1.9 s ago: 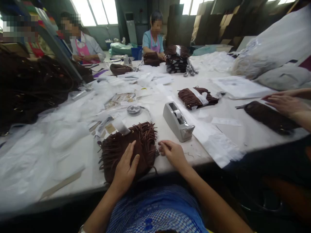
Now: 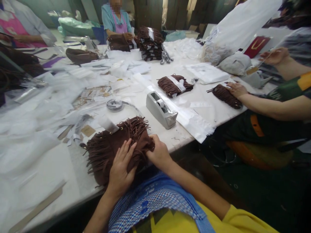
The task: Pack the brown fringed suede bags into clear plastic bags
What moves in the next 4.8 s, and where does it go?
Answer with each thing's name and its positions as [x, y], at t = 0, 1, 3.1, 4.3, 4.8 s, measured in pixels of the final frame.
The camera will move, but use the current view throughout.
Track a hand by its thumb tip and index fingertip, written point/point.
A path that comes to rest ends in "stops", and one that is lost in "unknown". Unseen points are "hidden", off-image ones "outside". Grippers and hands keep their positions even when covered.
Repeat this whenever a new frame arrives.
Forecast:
brown fringed suede bag: [119, 151] [126, 150] [124, 147] [119, 148] [120, 147]
coiled plastic-wrapped strap: [115, 105] [115, 105] [115, 105] [117, 119] [124, 116]
left hand: [134, 161]/[136, 143] [142, 168]/[146, 149] unknown
right hand: [146, 150]/[147, 141] [154, 136]/[156, 138] [125, 124]/[119, 123] [126, 121]/[123, 125] [130, 119]/[121, 122]

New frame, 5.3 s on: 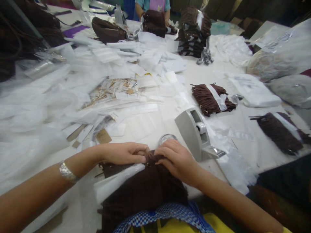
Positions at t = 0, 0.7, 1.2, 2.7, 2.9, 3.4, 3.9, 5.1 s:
brown fringed suede bag: [143, 188] [143, 192] [143, 193] [149, 179] [150, 182] [148, 179] stops
short plastic-wrapped buckle strap: [97, 131] [97, 131] [97, 131] [97, 131] [97, 131] [103, 127] [99, 155] [96, 135]
left hand: [147, 162]/[148, 164] [148, 164]/[156, 162] [147, 166]/[147, 165] [149, 230]/[157, 217] outside/[152, 232] [99, 138]/[94, 130] [70, 163]/[76, 152] [85, 155]/[89, 138]
right hand: [159, 157]/[157, 155] [160, 157]/[159, 154] [161, 154]/[160, 152] [158, 183]/[140, 190] [105, 194]/[77, 206] [108, 183]/[99, 195] [121, 140]/[107, 150] [89, 139]/[98, 134]

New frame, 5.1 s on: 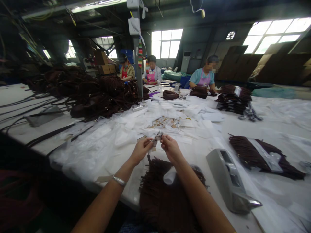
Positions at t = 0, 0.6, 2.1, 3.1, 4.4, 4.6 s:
short plastic-wrapped buckle strap: [155, 140] [155, 141] [148, 136] [151, 143] [149, 145] [148, 145]
left hand: [155, 143]/[155, 139] [155, 145]/[156, 140] [152, 130]/[151, 128] [146, 135]/[143, 131] [151, 143]/[149, 144] [150, 144]/[151, 145]
right hand: [162, 136]/[162, 137] [157, 139]/[158, 136] [154, 144]/[151, 150] [153, 141]/[150, 141] stops

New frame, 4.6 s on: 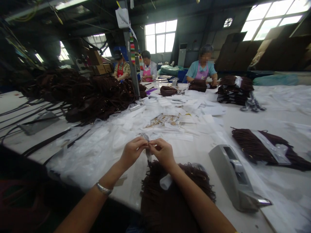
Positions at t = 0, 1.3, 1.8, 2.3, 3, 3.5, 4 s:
short plastic-wrapped buckle strap: [148, 146] [149, 149] [153, 153] [149, 148] [127, 162] [132, 154] [140, 172]
left hand: [147, 146]/[149, 147] [149, 148]/[149, 146] [152, 156]/[152, 158] [125, 144]/[125, 145] [122, 156]/[126, 160] [133, 164]/[135, 160] [138, 165]/[147, 171]
right hand: [150, 145]/[149, 145] [153, 144]/[151, 144] [152, 146]/[150, 148] [146, 154]/[149, 138] [144, 168]/[128, 166] [133, 158]/[131, 146] [147, 184]/[140, 185]

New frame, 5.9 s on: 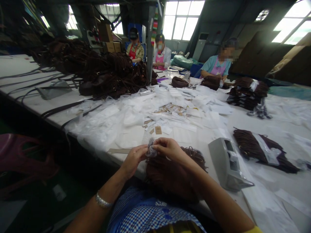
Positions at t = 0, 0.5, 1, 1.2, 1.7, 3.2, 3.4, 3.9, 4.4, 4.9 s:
short plastic-wrapped buckle strap: [152, 149] [149, 147] [147, 148] [146, 152] [141, 143] [147, 146] [148, 148] [151, 150] stops
left hand: [151, 149]/[156, 147] [150, 149]/[153, 147] [145, 148]/[150, 148] [148, 151]/[152, 151] [133, 146]/[136, 145] [144, 148]/[144, 148] [146, 148]/[145, 149] [149, 150]/[149, 150] [151, 151]/[150, 147] [149, 153]/[145, 150]
right hand: [153, 147]/[154, 147] [152, 147]/[152, 147] [154, 150]/[150, 145] [152, 152]/[150, 147] [143, 148]/[142, 147] [147, 151]/[145, 147] [150, 153]/[146, 149] [155, 153]/[148, 151] [156, 151]/[154, 149] [151, 152]/[153, 156]

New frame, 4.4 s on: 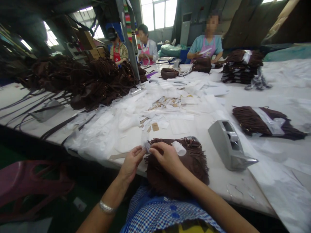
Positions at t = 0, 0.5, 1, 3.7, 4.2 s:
left hand: [147, 150]/[146, 146] [146, 153]/[143, 150] [141, 152]/[139, 151] [145, 152]/[143, 151] [145, 152]/[143, 150]
right hand: [151, 149]/[150, 148] [146, 151]/[151, 154] [145, 158]/[143, 160] unknown

